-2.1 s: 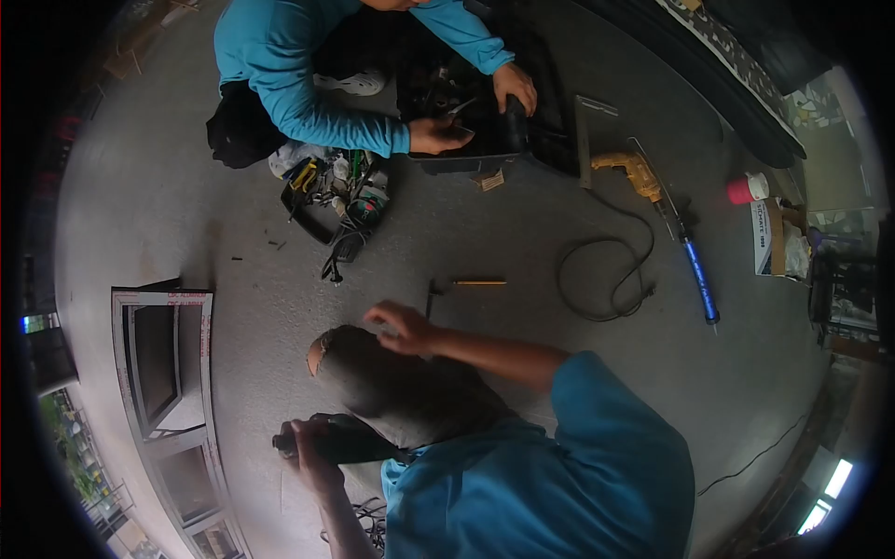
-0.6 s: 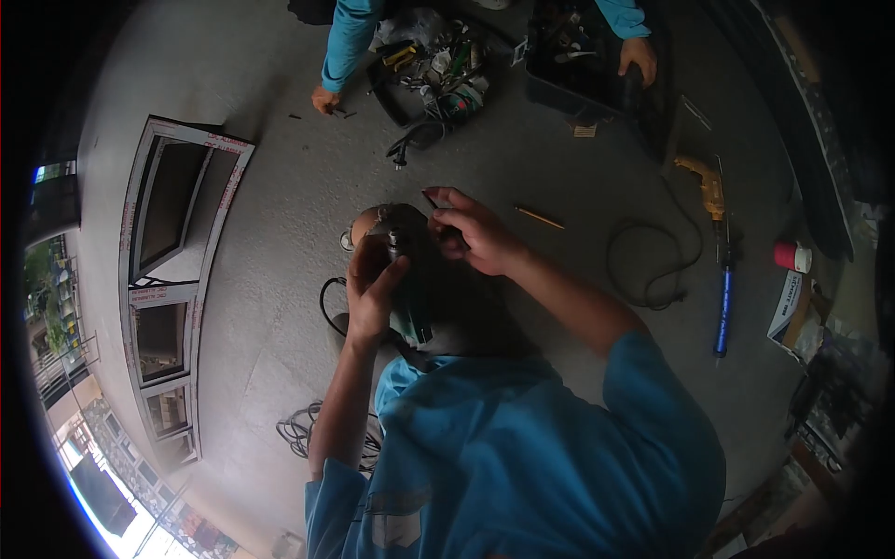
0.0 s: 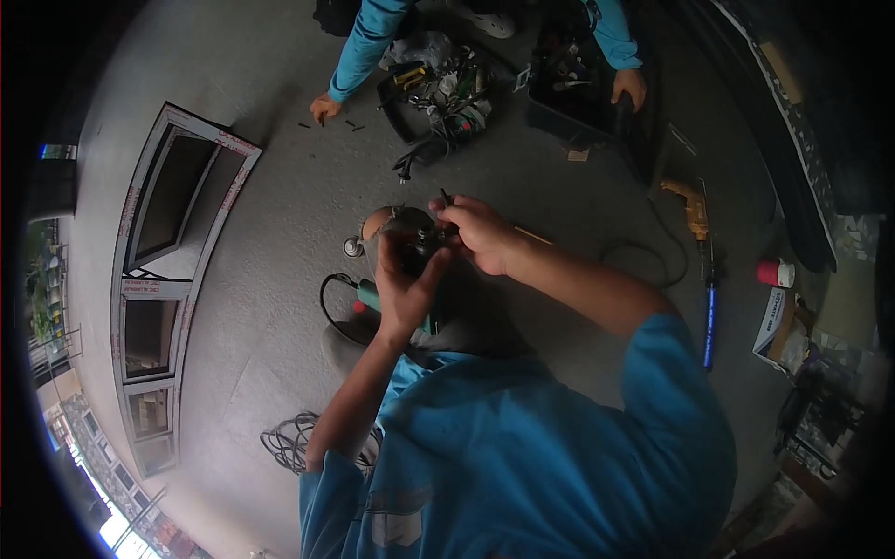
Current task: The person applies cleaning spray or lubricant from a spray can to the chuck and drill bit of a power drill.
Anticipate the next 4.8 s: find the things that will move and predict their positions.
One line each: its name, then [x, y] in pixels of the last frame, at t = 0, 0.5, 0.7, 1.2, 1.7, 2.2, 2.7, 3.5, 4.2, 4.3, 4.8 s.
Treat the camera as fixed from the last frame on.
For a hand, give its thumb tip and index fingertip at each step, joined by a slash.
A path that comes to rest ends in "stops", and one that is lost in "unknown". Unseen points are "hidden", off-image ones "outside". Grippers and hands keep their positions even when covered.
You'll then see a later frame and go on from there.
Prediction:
green corded power drill: [417, 277] [409, 282] [408, 280] [405, 304] [420, 301] [422, 308] [424, 305] [413, 305] [395, 340] [378, 335] [356, 314]
dark metal chuck key: [449, 208] [430, 219] [440, 205] [417, 228] [468, 237] [459, 248] [461, 270] hidden hidden [455, 232] [463, 248]
left hand: [445, 251]/[416, 232] [419, 251]/[401, 234] [423, 259]/[402, 243] [457, 285]/[432, 267] [448, 286]/[428, 256] [429, 281]/[433, 259] [439, 289]/[422, 265] [391, 272]/[391, 258] [413, 317]/[400, 324] [391, 309]/[385, 323] [276, 274]/[292, 295]
right hand: [442, 205]/[435, 200] [421, 206]/[423, 218] [432, 205]/[425, 221] [410, 248]/[428, 224] [473, 257]/[460, 243] [459, 275]/[449, 259] [453, 299]/[447, 282] [411, 335]/[401, 272] [409, 344]/[399, 296] [443, 264]/[447, 238] [474, 240]/[483, 215]

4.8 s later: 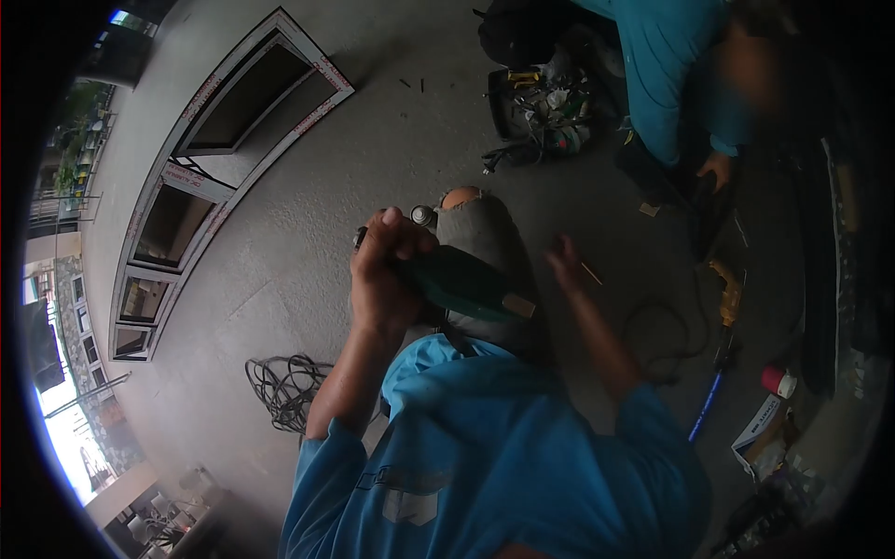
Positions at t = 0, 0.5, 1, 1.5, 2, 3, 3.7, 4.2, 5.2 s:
green corded power drill: [459, 281] [471, 245] [432, 334] [435, 344] [420, 381] [332, 387] [359, 296] [331, 303] [329, 299]
yellow and blue spray can: [424, 217] [424, 217] [424, 217] [424, 217] [424, 217] [400, 232] [382, 316] [327, 289] [325, 283]
dark metal chuck key: [550, 256] [551, 273] [552, 290] [552, 290] [552, 290] hidden hidden hidden hidden
left hand: [390, 210]/[395, 238] [360, 150]/[384, 174] [399, 273]/[408, 289] [412, 314]/[412, 333] [398, 361]/[397, 366] [332, 381]/[334, 395] [375, 309]/[354, 282] [350, 314]/[319, 288] [347, 308]/[315, 285]
right hand: [541, 252]/[554, 232] [511, 329]/[461, 255] [478, 377]/[446, 303] [438, 333]/[436, 310] [426, 349]/[430, 341] [403, 227]/[404, 206] [367, 306]/[349, 275] [328, 290]/[302, 263] [329, 288]/[308, 268]

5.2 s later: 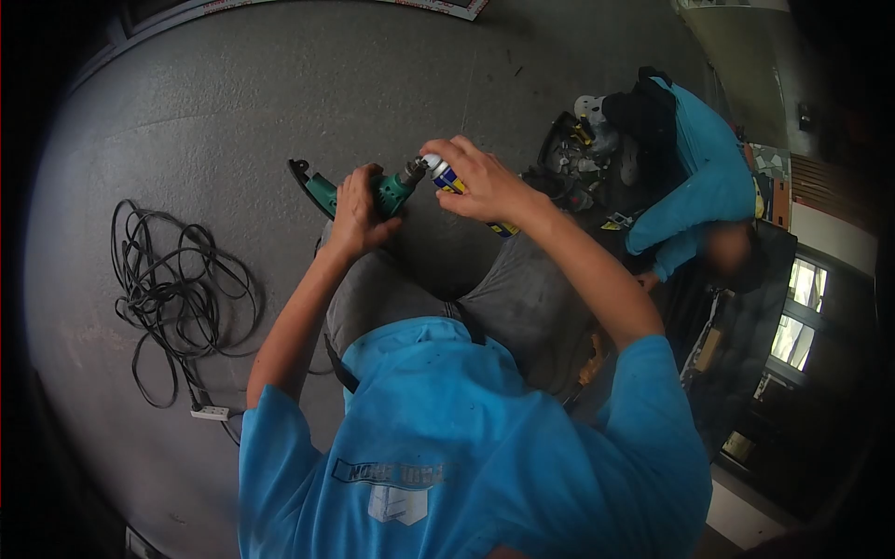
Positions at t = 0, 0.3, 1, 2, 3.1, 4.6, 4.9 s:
green corded power drill: [380, 196] [380, 196] [381, 194] [382, 195] [368, 197] [403, 202] [403, 201]
yellow and blue spray can: [466, 191] [469, 196] [471, 196] [468, 195] [483, 178] [476, 220] [474, 219]
left hand: [392, 219]/[378, 167] [392, 220]/[378, 168] [392, 219]/[377, 165] [391, 220]/[376, 168] [382, 216]/[358, 168] [416, 226]/[403, 175] [417, 224]/[402, 173]
right hand: [447, 196]/[429, 152] [446, 196]/[429, 151] [447, 197]/[432, 154] [443, 199]/[430, 156] [500, 145]/[528, 118] [473, 237]/[480, 188] [472, 235]/[479, 189]

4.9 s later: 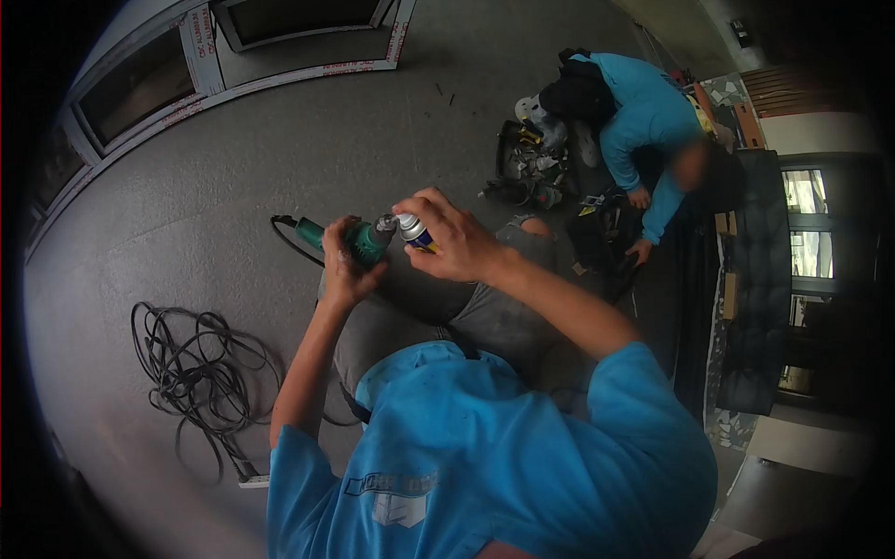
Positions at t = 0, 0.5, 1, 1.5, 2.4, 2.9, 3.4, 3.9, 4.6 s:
green corded power drill: [361, 242] [349, 242] [322, 241] [339, 228] [402, 233] [532, 320] [582, 373] [597, 356] [600, 338]
yellow and blue spray can: [420, 238] [432, 202] [403, 178] [398, 191] stops
small brown cardboard scrap: hidden hidden [579, 268] [579, 268] [579, 268] [579, 268] [579, 268] [571, 270] [620, 299]
left hand: [380, 258]/[352, 219] [368, 256]/[334, 218] [341, 253]/[309, 225] [349, 224]/[314, 201] [317, 411]/[298, 407] [367, 299]/[355, 285] [561, 302]/[565, 289] [566, 279]/[572, 269] [614, 293]/[620, 300]
right hand: [413, 249]/[401, 209] [417, 203]/[427, 153] [397, 183]/[409, 149] [389, 243]/[379, 201] [405, 294]/[399, 282] [545, 339]/[546, 334] [580, 391]/[581, 382] [600, 377]/[601, 364] [590, 368]/[616, 346]

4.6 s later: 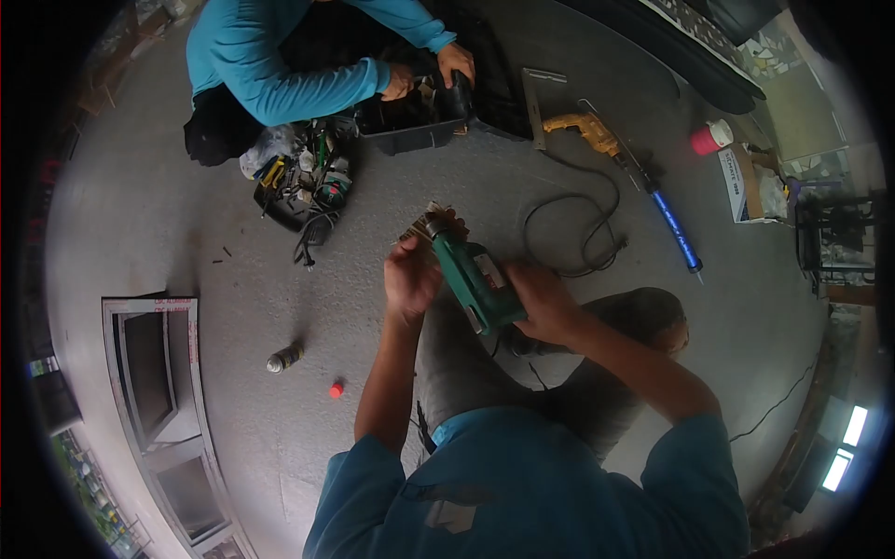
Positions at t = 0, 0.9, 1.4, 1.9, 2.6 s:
green corded power drill: [475, 281] [479, 342] [479, 336] stops
small brown cardboard scrap: [434, 219] [408, 297] [413, 294] [409, 286] [418, 284]
left hand: [413, 235]/[441, 212] [450, 280]/[444, 296] [457, 279]/[449, 293] [451, 270]/[446, 288] [463, 277]/[453, 286]
right hand: [515, 312]/[504, 263] [506, 357]/[498, 312] [503, 351]/[496, 305] stops

